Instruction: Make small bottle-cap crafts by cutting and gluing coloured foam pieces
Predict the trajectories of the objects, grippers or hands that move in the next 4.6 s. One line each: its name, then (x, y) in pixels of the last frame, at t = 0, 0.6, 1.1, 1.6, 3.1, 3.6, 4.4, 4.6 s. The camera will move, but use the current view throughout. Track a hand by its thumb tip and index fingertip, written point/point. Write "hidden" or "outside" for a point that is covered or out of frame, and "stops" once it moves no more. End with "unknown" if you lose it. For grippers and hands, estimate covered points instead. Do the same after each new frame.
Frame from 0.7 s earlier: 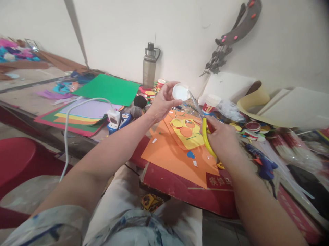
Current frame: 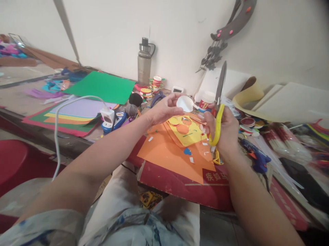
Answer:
white paper cup base: (185, 104) (187, 112) (179, 109) (183, 116) (197, 119) (189, 119) (195, 116) (195, 116)
yellow-handled scissors: (217, 113) (219, 114) (197, 131) (199, 138) stops
red cup base with yellow foam top: (175, 121) (175, 121) (175, 121) hidden (172, 117) (182, 112) (186, 118) (188, 117)
left hand: (184, 111)/(185, 98) (186, 115)/(187, 105) (182, 115)/(178, 109) (182, 124)/(187, 112) (170, 112)/(171, 115) (172, 113)/(176, 104) (186, 126)/(182, 120) (192, 126)/(189, 116)
right hand: (201, 112)/(207, 109) (193, 118)/(203, 109) (194, 131)/(197, 128) (188, 123)/(194, 111) (194, 118)/(195, 113) (186, 119)/(189, 114) (191, 118)/(195, 109) (190, 118)/(194, 108)

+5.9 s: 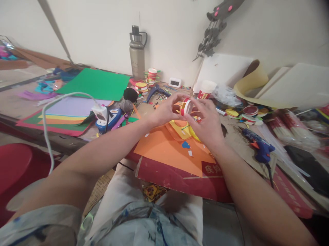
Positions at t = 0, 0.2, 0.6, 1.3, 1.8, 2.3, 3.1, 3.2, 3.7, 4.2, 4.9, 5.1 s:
red cup base with yellow foam top: (184, 107) (184, 107) (189, 106) (189, 101) (187, 106) (185, 106) (184, 103) (183, 103) (185, 104) stops
left hand: (191, 121)/(189, 100) (193, 121)/(190, 100) (193, 119)/(196, 104) (190, 107)/(186, 103) (193, 113)/(189, 107) (193, 114)/(191, 107) (192, 108)/(188, 103) (191, 108)/(187, 102) (193, 110)/(192, 105) (193, 113)/(193, 108) stops
right hand: (183, 114)/(186, 97) (182, 114)/(187, 98) (184, 115)/(190, 102) (191, 110)/(193, 107) (192, 112)/(192, 109) (193, 112)/(193, 108) (193, 109)/(195, 107) (193, 109)/(194, 107) (195, 112)/(190, 106) (192, 114)/(187, 110) stops

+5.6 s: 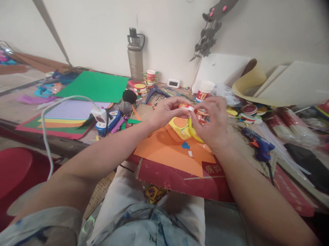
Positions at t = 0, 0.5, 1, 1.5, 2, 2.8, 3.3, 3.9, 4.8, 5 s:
white paper cup base: (189, 109) (188, 107) (189, 108) (173, 93) (180, 101) (187, 107) stops
red cup base with yellow foam top: (185, 106) (184, 105) (185, 104) (169, 88) (176, 97) (184, 105) stops
left hand: (192, 111)/(191, 107) (192, 110)/(191, 105) (191, 110)/(190, 105) (174, 89)/(173, 86) (181, 98)/(178, 95) (192, 110)/(188, 106) (192, 112)/(190, 107) stops
right hand: (192, 112)/(192, 108) (192, 112)/(192, 108) (192, 112)/(192, 112) (201, 109)/(201, 110) (190, 111)/(191, 108) (189, 111)/(193, 105) (190, 111)/(189, 107) (191, 112)/(189, 109) stops

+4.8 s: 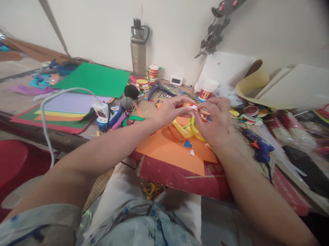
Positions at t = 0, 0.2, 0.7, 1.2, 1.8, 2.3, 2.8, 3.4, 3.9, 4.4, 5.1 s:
white paper cup base: (192, 107) (192, 107) (193, 108) (193, 107) (193, 108) (193, 107) (194, 107) (187, 103) (172, 91) (174, 99) (175, 100)
red cup base with yellow foam top: (188, 105) (188, 105) (189, 105) (189, 104) (191, 105) (191, 104) (191, 104) (184, 100) (168, 86) (170, 95) (171, 96)
left hand: (197, 110)/(195, 106) (196, 110)/(195, 106) (197, 110)/(194, 105) (197, 110)/(194, 105) (199, 111)/(192, 104) (199, 110)/(194, 105) (199, 111)/(193, 105) (189, 104)/(186, 99) (170, 86)/(170, 84) (175, 95)/(174, 93) (176, 95)/(175, 94)
right hand: (195, 111)/(195, 107) (196, 110)/(194, 109) (194, 111)/(199, 107) (194, 110)/(199, 106) (195, 110)/(199, 107) (196, 109)/(199, 108) (196, 108)/(198, 109) (213, 102)/(213, 101) (227, 102)/(224, 102) (210, 118)/(208, 122) unknown

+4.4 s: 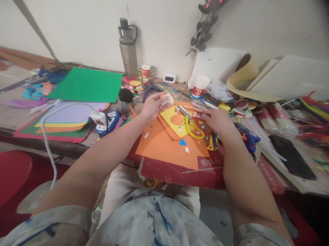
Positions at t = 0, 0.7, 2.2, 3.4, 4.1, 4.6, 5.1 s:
white paper cup base: (168, 100) (169, 101) (178, 107) (177, 114) (179, 108) stops
red cup base with yellow foam top: (164, 97) (165, 98) (177, 113) (177, 119) (175, 107) stops
red and translucent pen: hidden hidden (195, 112) (196, 112) (220, 114) (221, 116) (214, 113)
left hand: (169, 97)/(167, 95) (169, 97)/(168, 96) (179, 101)/(178, 105) (178, 110)/(178, 112) (187, 108)/(181, 108) (185, 109)/(182, 111) (184, 109)/(181, 111)

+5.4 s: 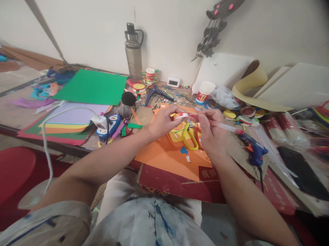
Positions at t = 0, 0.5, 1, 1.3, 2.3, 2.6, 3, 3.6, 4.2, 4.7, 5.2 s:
red and translucent pen: (218, 124) (217, 124) (216, 126) (211, 128) (217, 128) (216, 128) (215, 129) (217, 130) (213, 134) stops
right hand: (201, 114)/(198, 117) (199, 115)/(197, 118) (197, 115)/(196, 118) (194, 118)/(192, 120) (199, 117)/(196, 120) (197, 117)/(195, 120) (196, 117)/(195, 121) (198, 118)/(196, 121) (193, 122)/(191, 123) stops

